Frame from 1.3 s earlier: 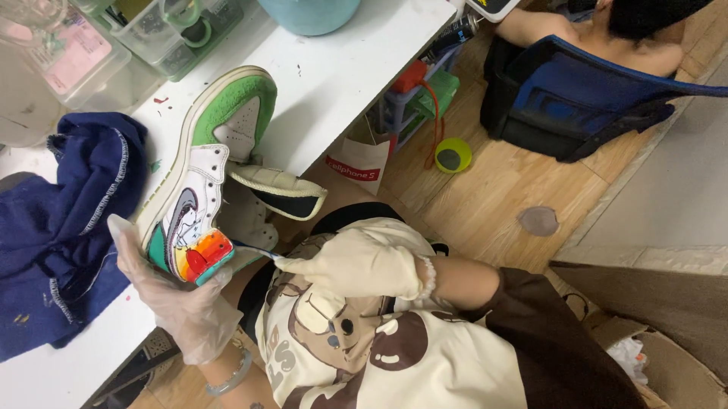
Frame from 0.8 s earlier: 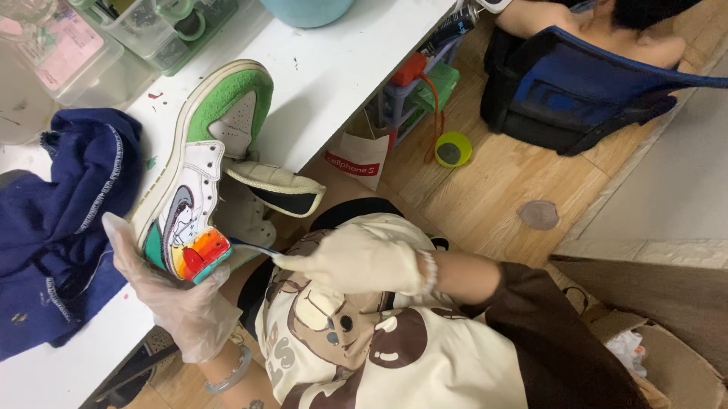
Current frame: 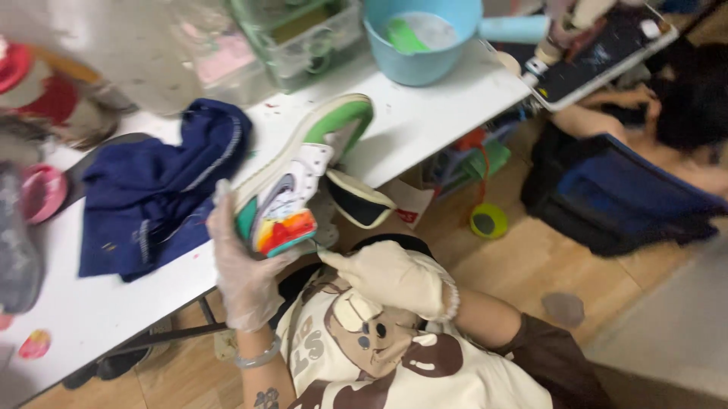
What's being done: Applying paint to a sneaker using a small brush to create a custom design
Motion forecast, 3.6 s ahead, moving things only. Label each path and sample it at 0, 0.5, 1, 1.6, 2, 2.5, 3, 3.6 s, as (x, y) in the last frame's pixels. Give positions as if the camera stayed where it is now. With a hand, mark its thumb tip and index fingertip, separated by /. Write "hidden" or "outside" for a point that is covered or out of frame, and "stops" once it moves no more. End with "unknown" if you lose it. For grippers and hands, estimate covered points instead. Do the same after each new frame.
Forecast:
small thin paintbrush: (320, 249) (332, 248) (335, 250) (323, 245) stops
right hand: (345, 279)/(323, 258) (358, 275)/(336, 255) (365, 280)/(343, 259) (346, 273)/(327, 253) (354, 285)/(333, 265) (350, 279)/(328, 261) (346, 272)/(330, 256) (340, 264)/(328, 252)

